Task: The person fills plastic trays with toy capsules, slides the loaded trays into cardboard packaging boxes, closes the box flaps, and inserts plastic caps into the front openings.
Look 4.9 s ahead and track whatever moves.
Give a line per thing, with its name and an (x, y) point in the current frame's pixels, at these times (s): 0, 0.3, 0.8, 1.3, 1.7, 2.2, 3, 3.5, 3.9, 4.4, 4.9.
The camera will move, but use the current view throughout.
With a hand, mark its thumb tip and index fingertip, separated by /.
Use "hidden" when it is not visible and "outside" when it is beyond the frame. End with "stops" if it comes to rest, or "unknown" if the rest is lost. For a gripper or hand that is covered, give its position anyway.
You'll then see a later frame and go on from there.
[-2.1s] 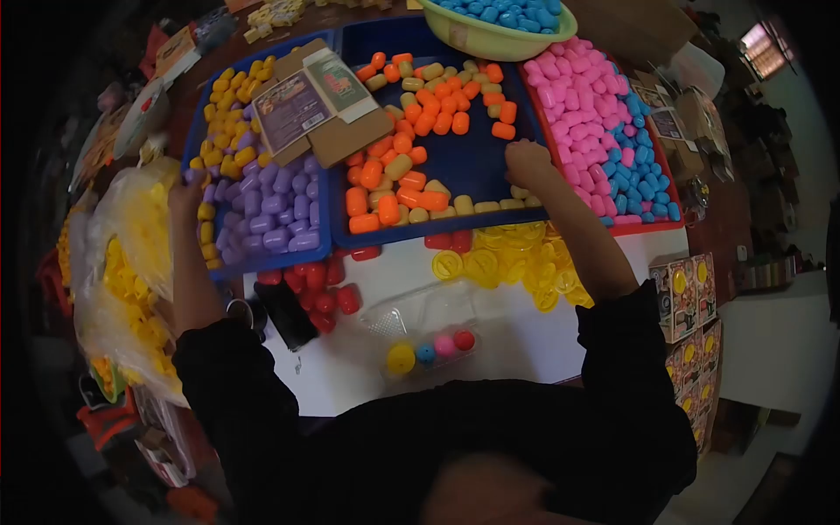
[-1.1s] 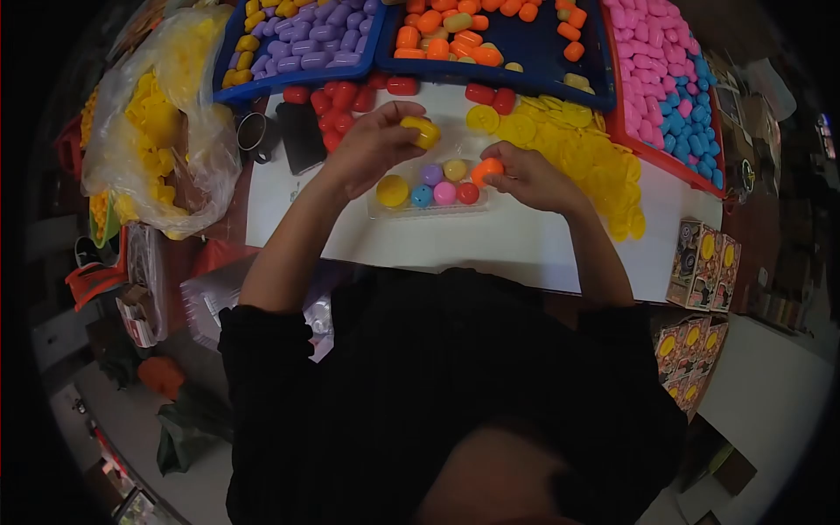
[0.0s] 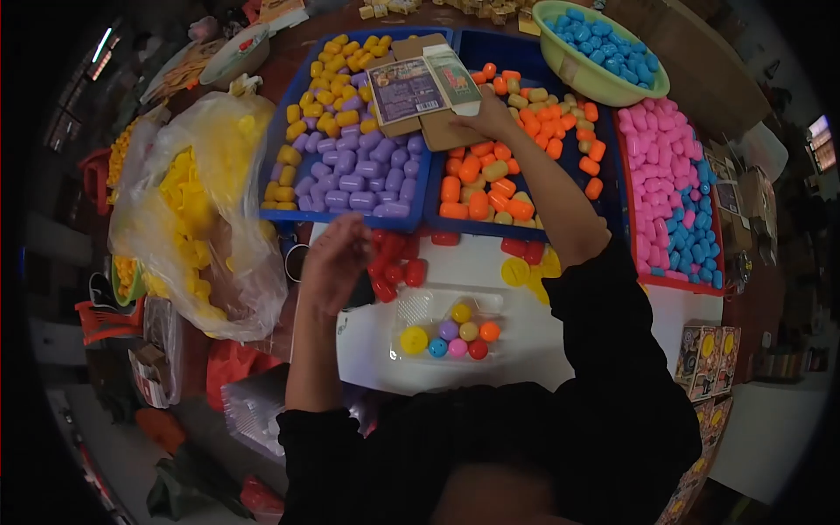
clear plastic tray: (446, 325) (446, 325) (446, 325) (446, 325) (446, 325) (446, 325) (446, 325) (461, 336) (464, 348) (432, 353) (427, 344)
purple toy capsule: (449, 329) (449, 329) (449, 329) (449, 329) (449, 329) (449, 329) (449, 329) (453, 332) (452, 348) (447, 354) (448, 347)
yellow toy capsule: (461, 312) (461, 312) (461, 312) (461, 312) (461, 312) (461, 312) (461, 312) (464, 321) (467, 328) hidden hidden
orange toy capsule: (490, 332) (490, 332) (490, 332) (490, 332) (490, 332) (490, 332) (490, 332) (488, 328) (497, 348) hidden hidden
printed cardboard box: (423, 87) (462, 98) (602, 299) (579, 355) (567, 371) (573, 371) (572, 375) (560, 355) (556, 352) (517, 346) (517, 346)
left hand: (329, 226)/(347, 210) (428, 170)/(401, 139) (558, 353)/(574, 286) (554, 402)/(565, 363) (547, 424)/(560, 381) (551, 422)/(556, 409) (522, 402)/(534, 400) (435, 365)/(477, 298) (432, 366)/(482, 311) (440, 367)/(446, 306) (402, 359)/(408, 354)
right hand: (451, 115)/(478, 88) (521, 149)/(549, 116) (637, 325)/(671, 283) (594, 411)/(625, 399) (568, 431)/(587, 392) (561, 438)/(599, 365) (570, 424)/(591, 388) (522, 380)/(524, 368) (517, 381)/(517, 367) (462, 383)/(464, 363) (456, 383)/(465, 355)

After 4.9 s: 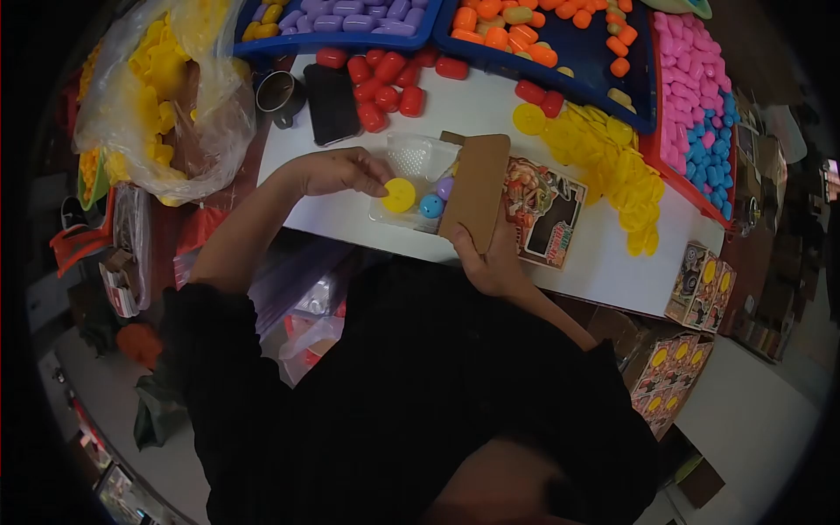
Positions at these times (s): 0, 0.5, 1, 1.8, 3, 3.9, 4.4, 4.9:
clear plastic tray: (420, 181) hidden hidden hidden hidden (591, 242) hidden hidden
yellow plastic cup: (398, 196) hidden hidden hidden hidden (569, 237) hidden hidden
printed cardboard box: (522, 206) (485, 207) (493, 203) (507, 181) (506, 187) (577, 207) (530, 209) (538, 202)
yellow plastic cap: (529, 119) (529, 119) (526, 110) (513, 197) (504, 206) hidden hidden hidden
left hand: (387, 198)/(394, 196) (437, 162)/(453, 180) (442, 257)/(470, 212) (474, 220)/(499, 163) (474, 164)/(473, 130) (524, 119)/(528, 89) (494, 256)/(536, 181) (520, 248)/(550, 192)
right hand: (455, 228)/(469, 194) (477, 252)/(486, 198) (524, 121)/(532, 114) (513, 215)/(525, 191) (547, 202)/(545, 184) (630, 242)/(636, 213) (555, 270)/(577, 215) (541, 256)/(575, 204)

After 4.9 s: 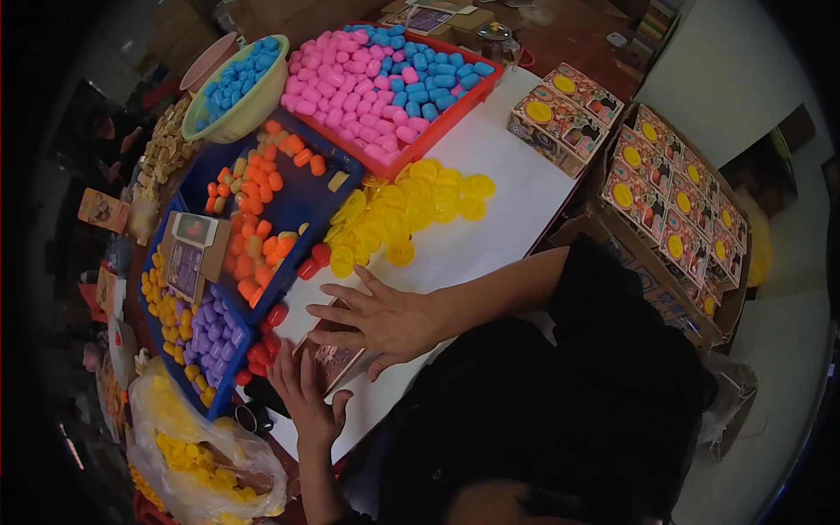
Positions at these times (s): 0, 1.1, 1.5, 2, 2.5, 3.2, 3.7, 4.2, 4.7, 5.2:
printed cardboard box: (333, 349) (585, 80) stops
clear plastic tray: hidden hidden hidden (343, 522) (323, 423) (357, 359) (369, 350) (373, 336) stops
yellow plastic cup: hidden hidden hidden hidden hidden hidden (296, 389) (319, 405) (343, 392) (379, 371)
left hand: (348, 382)/(315, 350) (326, 500)/(314, 505) (348, 513)/(339, 517) outside (317, 481)/(326, 476) (238, 459)/(229, 458) (302, 402)/(268, 377) (326, 418)/(319, 392) (338, 399)/(332, 390) (369, 377)/(363, 367)
right hand: (363, 369)/(321, 342) (613, 105)/(619, 83) (626, 117)/(641, 95) (412, 244)/(410, 225) (393, 394)/(356, 376) (414, 348)/(392, 341) (416, 331)/(401, 326) (312, 282)/(301, 281) (310, 253)/(301, 245) (391, 124)/(396, 114)

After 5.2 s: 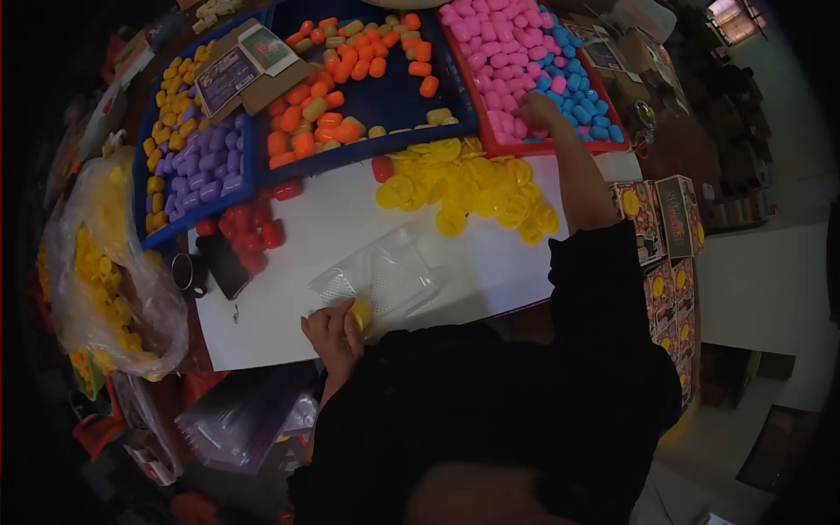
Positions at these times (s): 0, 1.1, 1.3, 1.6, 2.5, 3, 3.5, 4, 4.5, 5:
clear plastic tray: (375, 280) (375, 280) (351, 252) (354, 253) (358, 264) (358, 264) (358, 264) (358, 264) (358, 264) (343, 274)
yellow plastic cup: (357, 314) (336, 295) (329, 294) (324, 289) (288, 297) stops
blue toy capsule: hidden (429, 148) (347, 290) (313, 300) stops
pink toy capsule: hidden (457, 149) (414, 205) (363, 278) (331, 295) stops
yellow toy capsule: hidden hidden hidden hidden hidden (193, 159) (226, 161) (350, 249) (319, 280) (319, 280)
purple toy capsule: hidden hidden hidden hidden hidden (182, 189) (205, 189) (321, 246) (328, 233) (329, 248)
tan toy capsule: hidden hidden hidden hidden (307, 106) (307, 106) (313, 115) (378, 247) (338, 275) (338, 275)
orange toy capsule: hidden hidden hidden hidden hidden hidden (327, 102) (387, 221) (395, 248) (356, 273)
left hand: (346, 315)/(348, 302) (330, 291)/(331, 285) (328, 285)/(327, 278) (320, 280)/(308, 262) (159, 179)/(156, 176) (175, 172)/(179, 164) (201, 168)/(208, 157) (334, 252)/(345, 239) (345, 241)/(328, 220) (344, 259)/(336, 238)
right hand: (515, 109)/(523, 104) (440, 169)/(434, 138) (368, 294)/(344, 274) (365, 291)/(346, 270) (320, 113)/(333, 84) (325, 112)/(335, 88) (313, 120)/(322, 104) (390, 254)/(388, 222) (396, 261)/(397, 234) (372, 322)/(382, 258)

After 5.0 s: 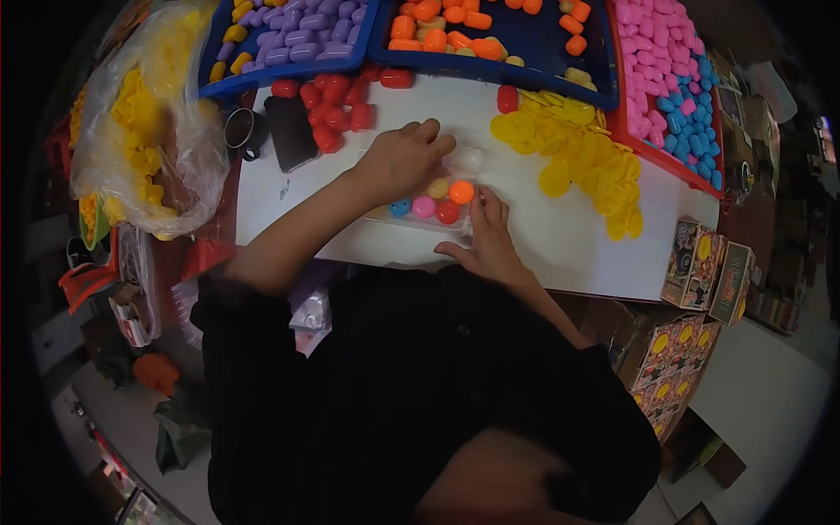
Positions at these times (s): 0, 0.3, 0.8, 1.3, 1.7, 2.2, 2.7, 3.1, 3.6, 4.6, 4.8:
clear plastic tray: (430, 188) (393, 180) (393, 180) (393, 180) (393, 180) (393, 180) (393, 180) (393, 180) (393, 180) (371, 206) (373, 200)
yellow plastic cup: (362, 190) (362, 190) (362, 190) (362, 190) (362, 190) (362, 190) (362, 190) (362, 190) (362, 190) (354, 217) (363, 210)
blue toy capsule: (400, 206) (400, 206) (400, 206) (400, 206) (400, 206) (400, 206) (400, 206) (400, 206) (394, 213) (381, 230) (388, 222)
pink toy capsule: (424, 206) (424, 206) (424, 206) (424, 206) (424, 206) (424, 206) (424, 206) hidden hidden (400, 233) (407, 227)
yellow toy capsule: (403, 184) (403, 184) (403, 184) (403, 184) (403, 184) (403, 184) (403, 184) (403, 184) (401, 192) (395, 211) (403, 203)
purple toy capsule: (431, 155) (426, 164) (426, 164) (426, 164) (426, 164) (426, 164) (426, 164) (426, 164) (421, 171) (409, 189) (414, 186)
printed cardboard box: hidden hidden outside (621, 161) (591, 223) (561, 242) (571, 239) (611, 267) (556, 247) (477, 218) (477, 217)
left hand: (441, 173)/(442, 147) (406, 101)/(401, 92) (371, 52)/(348, 28) (512, 190)/(543, 122) (549, 246)/(571, 179) (544, 277)/(557, 177) (529, 273)/(547, 245) (518, 218)/(536, 187) (460, 227)/(515, 179) (372, 207)/(367, 120) (348, 207)/(345, 187)
right hand: (440, 249)/(478, 187) (494, 142)/(492, 108) outside (684, 151)/(695, 129) (586, 264)/(633, 248) (559, 272)/(594, 211) (557, 288)/(615, 191) (637, 304)/(654, 271) (490, 263)/(512, 226) (420, 247)/(418, 233) (424, 247)/(418, 233)

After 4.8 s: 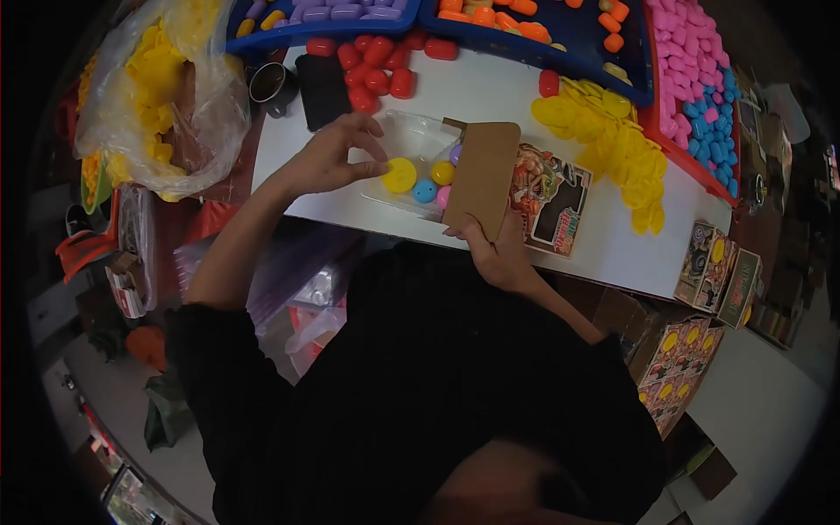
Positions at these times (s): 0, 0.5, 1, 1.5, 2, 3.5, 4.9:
clear plastic tray: (413, 164) (434, 203) hidden hidden hidden hidden hidden
printed cardboard box: (525, 190) (525, 195) (507, 191) (516, 192) (526, 173) stops
yellow plastic cap: hidden hidden (592, 161) (595, 160) (549, 168) (520, 192) (513, 188)
left hand: (385, 169)/(383, 149) (456, 196)/(467, 195) (425, 114)/(432, 101) (458, 233)/(490, 193) (493, 213)/(525, 179) (495, 185)/(497, 169) (474, 173)/(456, 110)
right hand: (465, 217)/(460, 203) (459, 224)/(463, 196) (596, 182)/(602, 154) (595, 181)/(598, 160) (558, 175)/(564, 163) (527, 209)/(534, 190) (528, 197)/(525, 174)

